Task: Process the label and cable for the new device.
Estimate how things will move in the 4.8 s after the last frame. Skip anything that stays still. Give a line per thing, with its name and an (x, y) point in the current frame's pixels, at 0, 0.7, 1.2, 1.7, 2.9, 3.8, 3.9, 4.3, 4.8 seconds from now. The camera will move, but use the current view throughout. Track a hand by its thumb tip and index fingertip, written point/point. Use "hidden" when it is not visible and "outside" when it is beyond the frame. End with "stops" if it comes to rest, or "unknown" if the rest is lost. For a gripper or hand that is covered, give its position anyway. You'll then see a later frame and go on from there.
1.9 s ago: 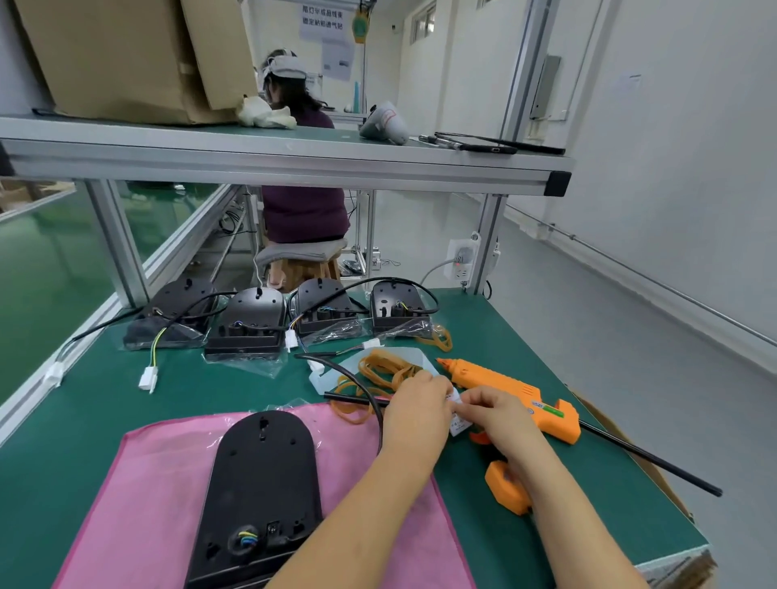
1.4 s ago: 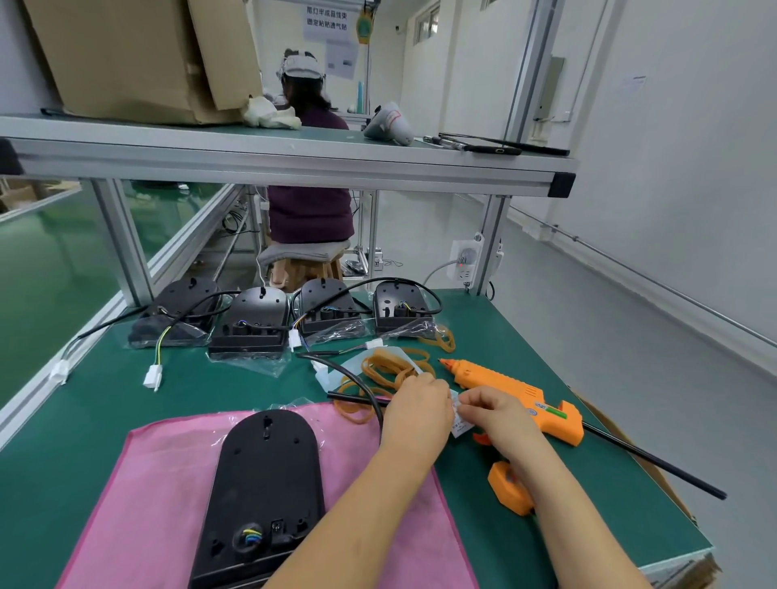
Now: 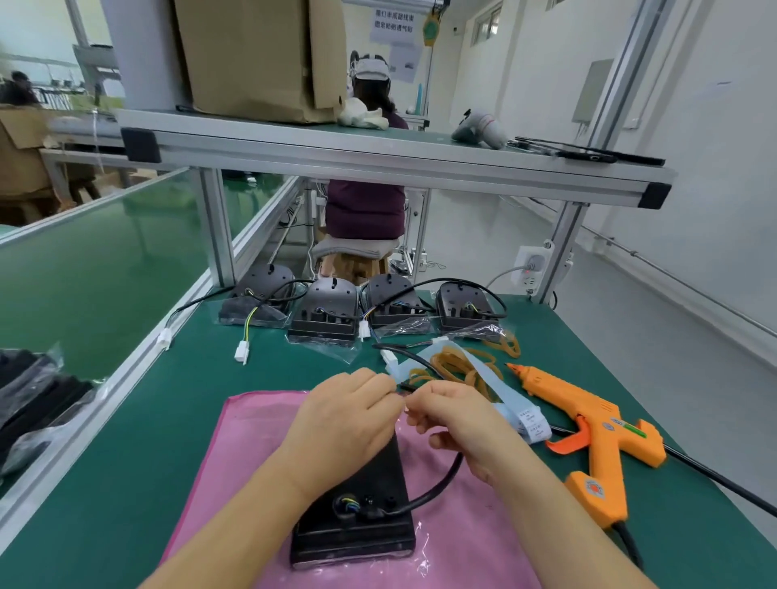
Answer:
black device with cable: (358, 492) (358, 492) (358, 492) (358, 492) (358, 492) (358, 492) (358, 492) (358, 492) (354, 475)
small white label: (404, 401) (353, 441) stops
left hand: (390, 401)/(387, 410) (351, 427)/(337, 440) (348, 426)/(330, 437) (350, 427)/(337, 434) (355, 416)/(343, 426) (348, 423)/(338, 437) (350, 422)/(341, 434) (346, 414)/(332, 408) (337, 409)/(319, 405)
right hand: (402, 401)/(406, 409) (356, 441)/(369, 448) (357, 437)/(381, 440) (353, 441)/(382, 441) (360, 435)/(365, 437) (367, 433)/(372, 436) (370, 433)/(375, 435) (367, 432)/(373, 423) (390, 423)/(389, 419)

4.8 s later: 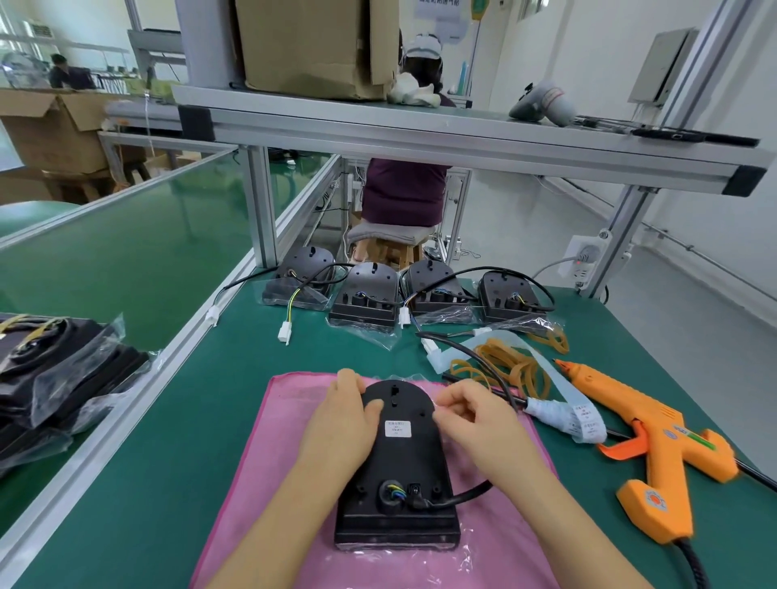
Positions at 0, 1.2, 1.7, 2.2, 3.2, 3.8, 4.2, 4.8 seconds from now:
black device with cable: (397, 464) (402, 438) (407, 419) (419, 420) (434, 395) (419, 376) (423, 369) (410, 368)
small white label: (398, 429) (412, 406) (412, 388) (421, 387) (448, 363) (431, 342) (437, 334) (418, 338)
left hand: (380, 396)/(362, 390) (381, 434)/(367, 408) (379, 430)/(363, 395) (366, 312)/(373, 284) (413, 296)/(393, 303) (409, 320)/(390, 336) (419, 339)/(391, 313) (403, 356)/(408, 370)
right hand: (435, 414)/(434, 410) (437, 426)/(439, 438) (429, 408)/(462, 371) (440, 399)/(415, 399) (461, 377)/(428, 377) (444, 353)/(415, 354) (449, 342)/(417, 344) (453, 357)/(467, 321)

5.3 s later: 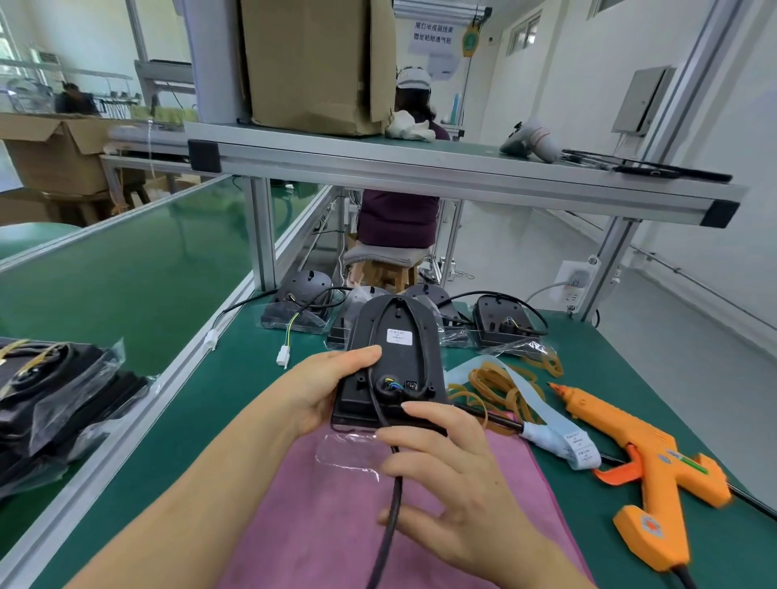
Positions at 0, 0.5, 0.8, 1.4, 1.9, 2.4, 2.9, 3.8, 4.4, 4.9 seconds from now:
black device with cable: (391, 364) (386, 352) (406, 384) (424, 418) (432, 458) (422, 488) (427, 482) (419, 473) (425, 470) (420, 489)
small white label: (399, 336) (390, 323) (411, 355) (428, 388) (437, 425) (424, 458) (417, 464) (420, 468) (431, 466) (428, 499)
tan rubber band: hidden hidden hidden hidden hidden (475, 406) (464, 417) (441, 353) (446, 395) (431, 392)
left hand: (384, 355)/(392, 370) (372, 351)/(372, 354) (385, 389)/(389, 383) (406, 430)/(406, 405) (423, 435)/(382, 349) (462, 402)/(452, 410) (466, 388)/(481, 391) (438, 346)/(436, 342) (418, 386)/(418, 382) (425, 372)/(414, 371)
right hand: (371, 496)/(380, 462) (479, 396)/(461, 403) (486, 367)/(469, 370) (458, 389)/(482, 337) (452, 413)/(430, 415) (437, 446)/(429, 446) (433, 451)/(424, 449) (435, 465)/(418, 441) (447, 461)/(418, 407) (436, 478)/(415, 464)

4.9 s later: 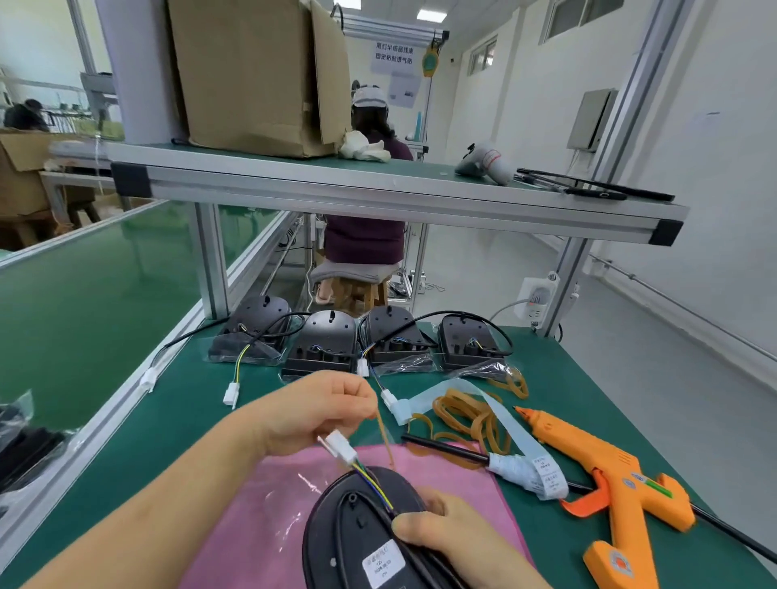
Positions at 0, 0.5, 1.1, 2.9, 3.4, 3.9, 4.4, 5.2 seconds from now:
black device with cable: (374, 553) (379, 534) (402, 527) hidden (386, 523) (373, 519) (373, 521) (387, 529)
small white label: (382, 563) (383, 533) (401, 509) hidden (378, 493) (364, 488) (369, 487) (385, 490)
tan rubber band: (385, 437) (361, 432) (379, 444) (403, 457) (404, 459) (394, 470) (392, 480) (403, 499)
left hand: (377, 415)/(365, 416) (338, 420)/(333, 425) (348, 487)/(333, 490) unknown
right hand: (389, 543)/(372, 518) (395, 524)/(385, 495) (413, 497)/(410, 473) (433, 452)/(427, 447) (438, 458)/(440, 464) (432, 487)/(432, 488) (401, 506)/(425, 497) (378, 428)/(387, 414)

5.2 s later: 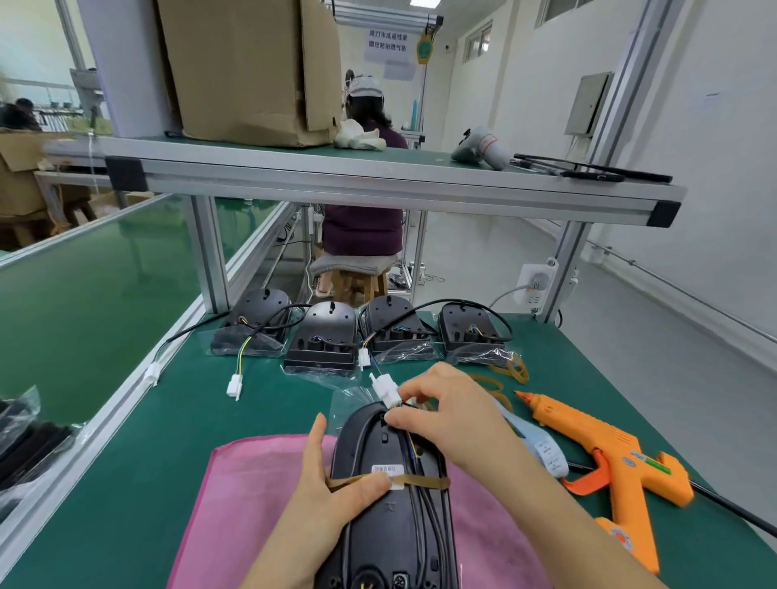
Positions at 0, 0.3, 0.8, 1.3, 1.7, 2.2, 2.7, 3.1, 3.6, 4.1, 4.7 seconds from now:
black device with cable: (391, 510) (392, 513) (380, 508) (375, 497) (377, 496) (371, 498) (376, 506) (387, 499) (383, 480) (365, 452) (358, 453)
small white label: (388, 474) (389, 480) (365, 480) (352, 465) (360, 465) (358, 460) (378, 464) (403, 456) (409, 454) (379, 459) (362, 473)
tan rubber band: (407, 481) (408, 483) (399, 477) (385, 446) (391, 447) (388, 447) (396, 463) (390, 453) (396, 446) (374, 452) (366, 458)
left hand: (388, 482)/(323, 406) (387, 490)/(329, 408) (358, 479)/(336, 427) (349, 434)/(360, 444) (353, 509)/(361, 441) (352, 463)/(350, 428) (381, 485)/(325, 415) (312, 461)/(366, 481) (342, 569)/(311, 478) (318, 474)/(305, 413) (300, 461)/(311, 379)
right hand: (380, 413)/(389, 399) (385, 399)/(398, 400) (427, 363)/(422, 362) (407, 484)/(411, 470) (407, 466)/(411, 468) (417, 515)/(425, 495) (416, 454)/(404, 460) (427, 453)/(405, 447) (427, 467)/(417, 437) (378, 525)/(396, 474) (430, 431)/(429, 396)

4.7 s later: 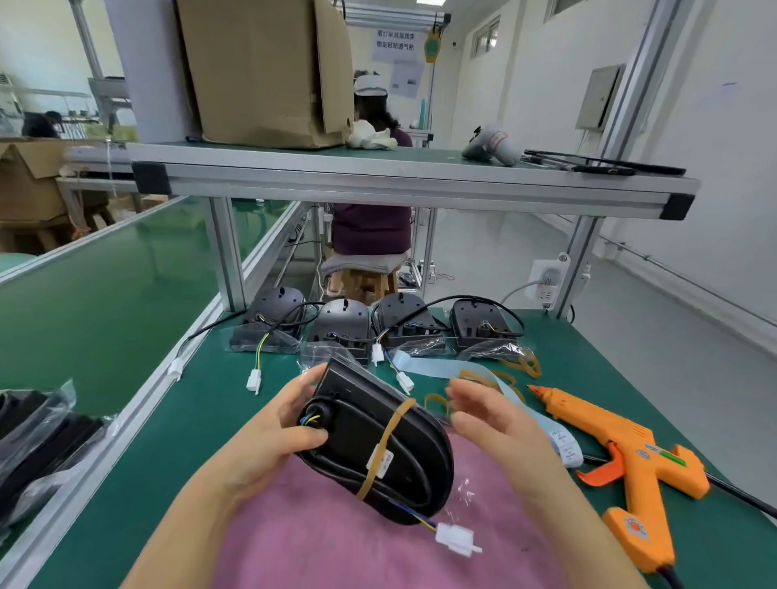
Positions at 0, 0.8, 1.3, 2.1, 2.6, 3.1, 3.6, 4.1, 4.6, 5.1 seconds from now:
black device with cable: (376, 442) (389, 465) (401, 494) (421, 485) (393, 499) (390, 504) (404, 507) (411, 491) (409, 499) (408, 498)
small white label: (380, 461) (390, 480) (399, 529) (427, 517) (406, 532) (411, 539) (420, 537) (424, 517) (414, 514) (408, 508)
tan rubber band: (384, 447) (396, 463) (403, 522) (424, 516) (406, 532) (408, 544) (417, 537) (416, 517) (404, 516) (400, 505)
tan rubber band: (436, 406) (436, 406) (436, 406) (419, 387) (409, 376) (411, 403) (400, 403) (375, 401) (391, 404) (413, 401)
left hand: (321, 449)/(330, 371) (331, 458)/(352, 390) (369, 454)/(400, 407) (418, 400)/(418, 402) (397, 373)/(392, 375) (395, 414)/(392, 412) (389, 399)/(387, 397) (337, 425)/(350, 414) (366, 405)/(373, 376) (386, 413)/(376, 410)
right hand: (446, 421)/(444, 388) (438, 418)/(443, 434) (409, 469)/(392, 453) (440, 445)/(416, 430) (401, 463)/(412, 409) (400, 452)/(393, 415) (396, 450)/(396, 458) (420, 440)/(414, 443) (414, 437)/(398, 445) (411, 434)/(400, 446)

